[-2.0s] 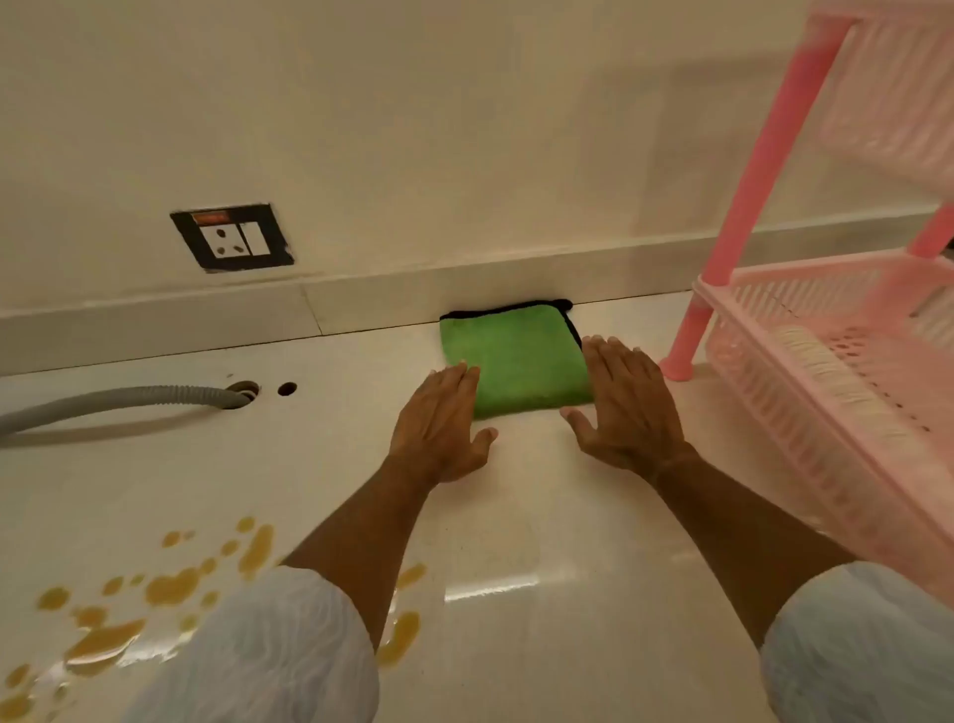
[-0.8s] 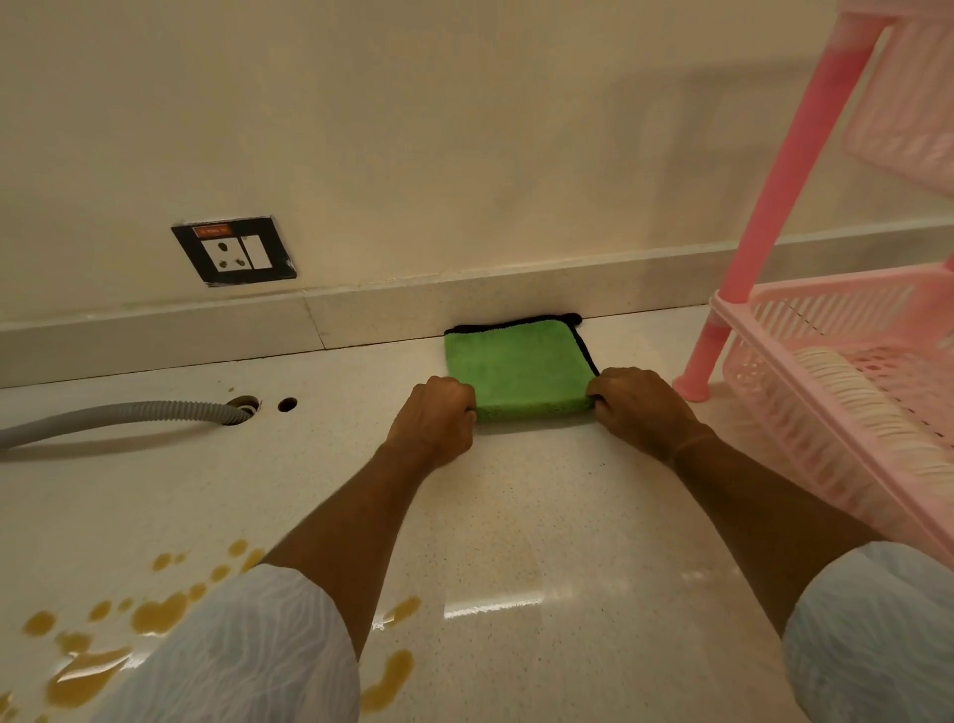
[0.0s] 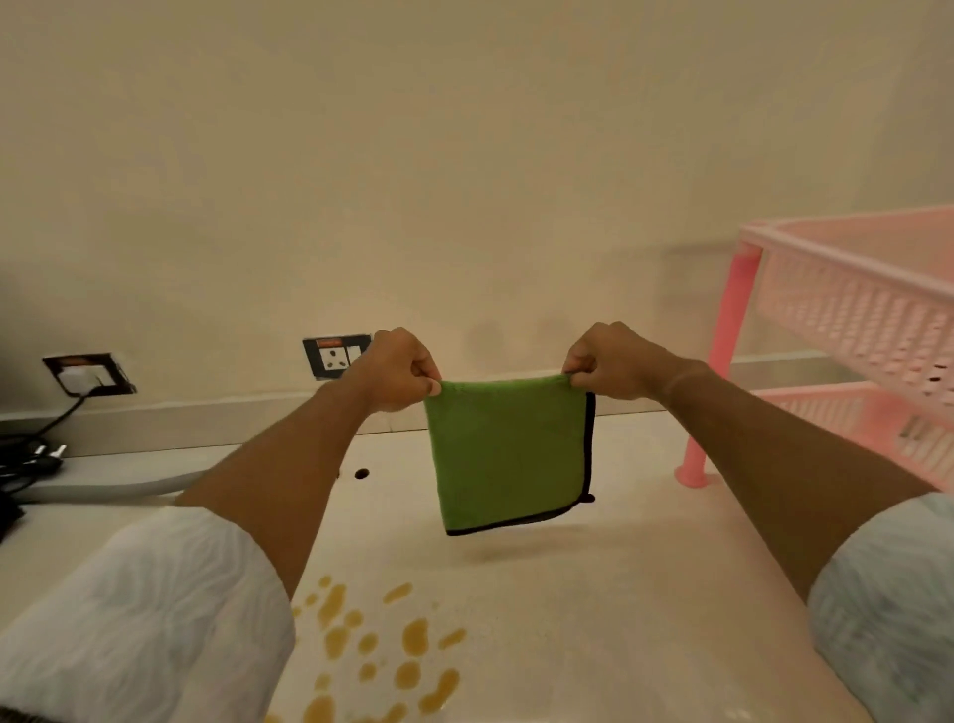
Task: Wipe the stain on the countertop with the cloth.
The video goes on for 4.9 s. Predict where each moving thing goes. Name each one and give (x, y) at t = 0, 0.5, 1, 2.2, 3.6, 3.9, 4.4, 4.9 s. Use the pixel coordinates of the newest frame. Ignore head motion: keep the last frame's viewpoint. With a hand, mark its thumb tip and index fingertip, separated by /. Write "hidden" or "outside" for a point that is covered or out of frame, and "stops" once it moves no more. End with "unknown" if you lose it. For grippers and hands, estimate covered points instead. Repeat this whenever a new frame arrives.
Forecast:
green cloth with black trim: (511, 453) (435, 468) (301, 512) (39, 715) (131, 691) outside (146, 722) (268, 638)
left hand: (431, 387)/(435, 382) (320, 402)/(321, 397) (174, 460)/(178, 454) outside (30, 700)/(67, 628) (26, 704)/(65, 631) stops
right hand: (581, 377)/(566, 379) (508, 376)/(499, 378) (376, 418)/(373, 418) (146, 719)/(142, 719) (54, 687)/(142, 608) outside/(137, 675) outside/(155, 636) (210, 620)/(277, 563)

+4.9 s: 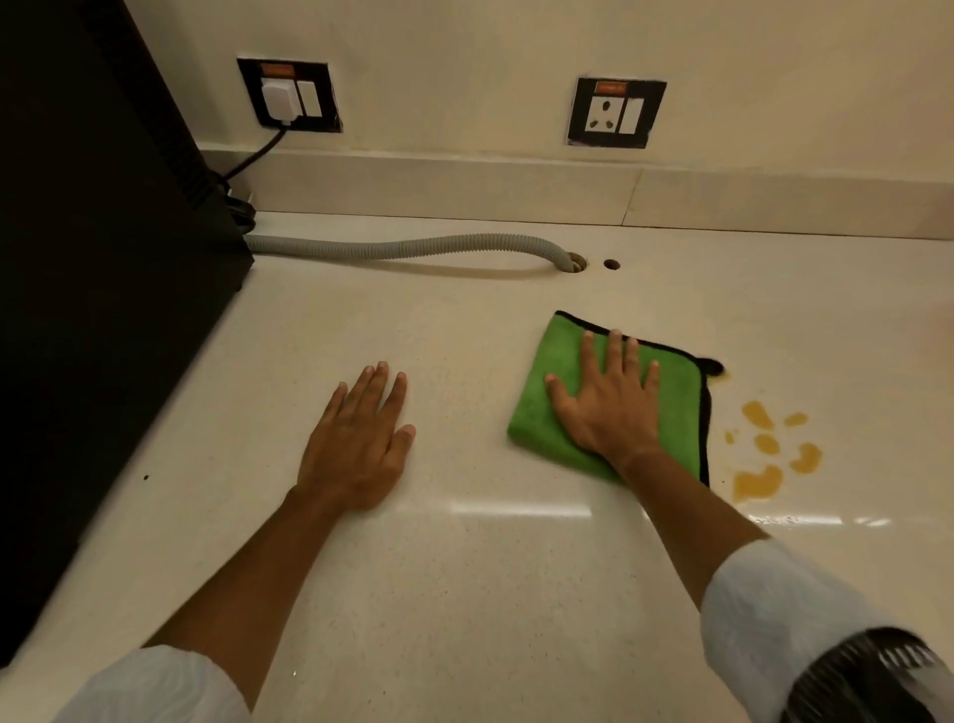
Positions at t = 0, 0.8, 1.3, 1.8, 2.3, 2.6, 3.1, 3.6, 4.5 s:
green cloth with black trim: (616, 400) (663, 440) (731, 409) (778, 473) (756, 493) (758, 430) (759, 445) (663, 398) (660, 450)
left hand: (406, 426)/(397, 368) (488, 416)/(468, 358) stops
right hand: (552, 378)/(590, 336) (599, 429)/(629, 374) (678, 377)/(743, 352) (740, 420)/(810, 399) (764, 455)/(796, 423) (762, 392)/(813, 379) (758, 403)/(826, 393) (660, 367)/(689, 339) (613, 419)/(661, 380)

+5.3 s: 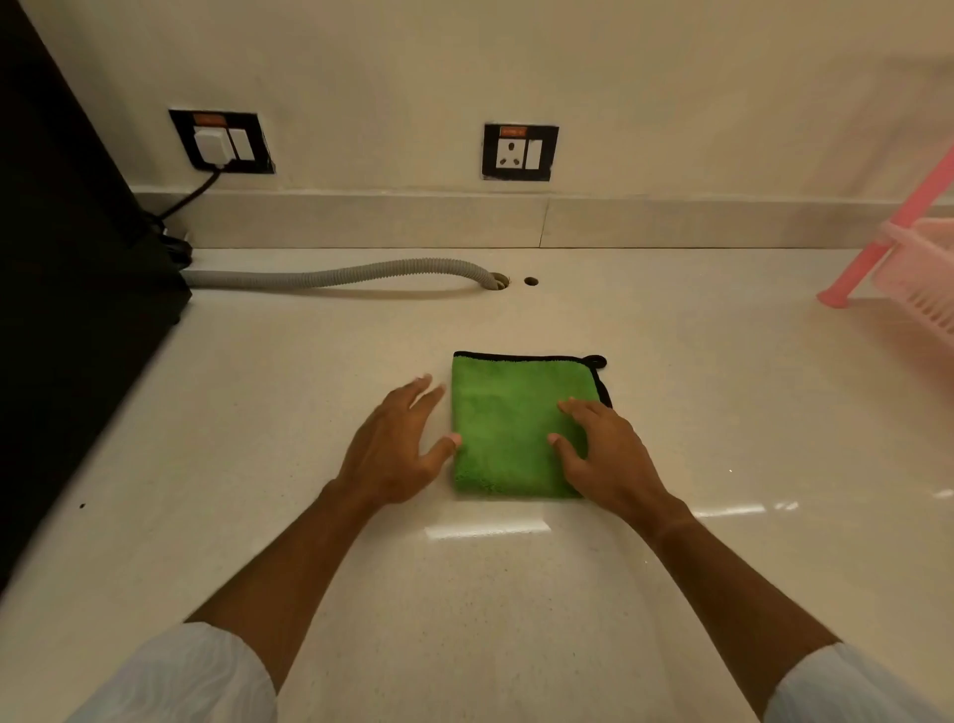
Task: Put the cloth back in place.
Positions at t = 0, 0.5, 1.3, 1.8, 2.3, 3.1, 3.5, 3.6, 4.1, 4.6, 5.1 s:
green cloth with black trim: (529, 423) (543, 429) (547, 426) (568, 402) (641, 403) (701, 326) (718, 304) (734, 298) (791, 267) (793, 195) (756, 289)
left hand: (457, 435)/(440, 385) (466, 500)/(469, 471) (465, 478)/(472, 464) (479, 426)/(482, 410) (538, 332)/(536, 313) (609, 245)/(602, 235) (642, 230)/(627, 220) (659, 225)/(643, 217) (736, 213)/(722, 206) (740, 157)/(742, 158) (707, 324)/(704, 330)
right hand: (553, 437)/(561, 402) (610, 482)/(596, 484) (633, 479)/(620, 484) (651, 405)/(632, 399) (739, 322)/(716, 312) (820, 250)/(801, 239) (831, 244)/(817, 237) (839, 242)/(826, 234) (861, 218)/(849, 214) (861, 161)/(843, 162) (817, 320)/(807, 325)

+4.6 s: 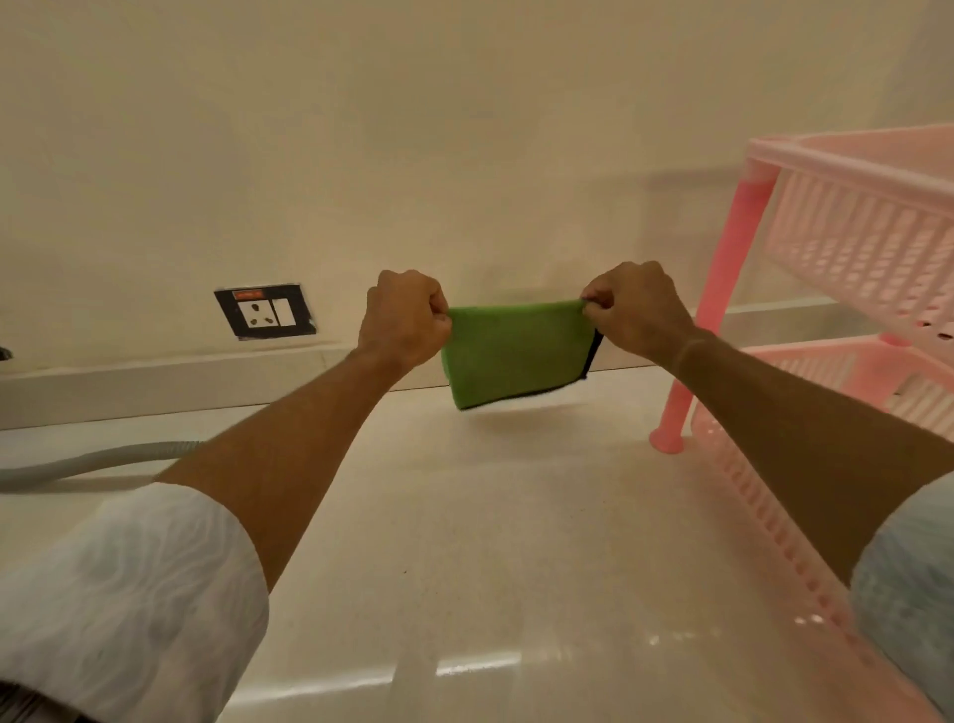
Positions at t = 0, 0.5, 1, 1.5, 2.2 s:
green cloth with black trim: (520, 352) (525, 455) (523, 454) (521, 441) (516, 425)
left hand: (437, 318)/(445, 318) (455, 510)/(464, 513) (514, 460)/(492, 412) (516, 448)/(490, 406) (511, 434)/(487, 396)
right hand: (594, 306)/(582, 306) (603, 493)/(596, 497) (522, 455)/(546, 412) (522, 447)/(542, 401) (519, 432)/(539, 386)

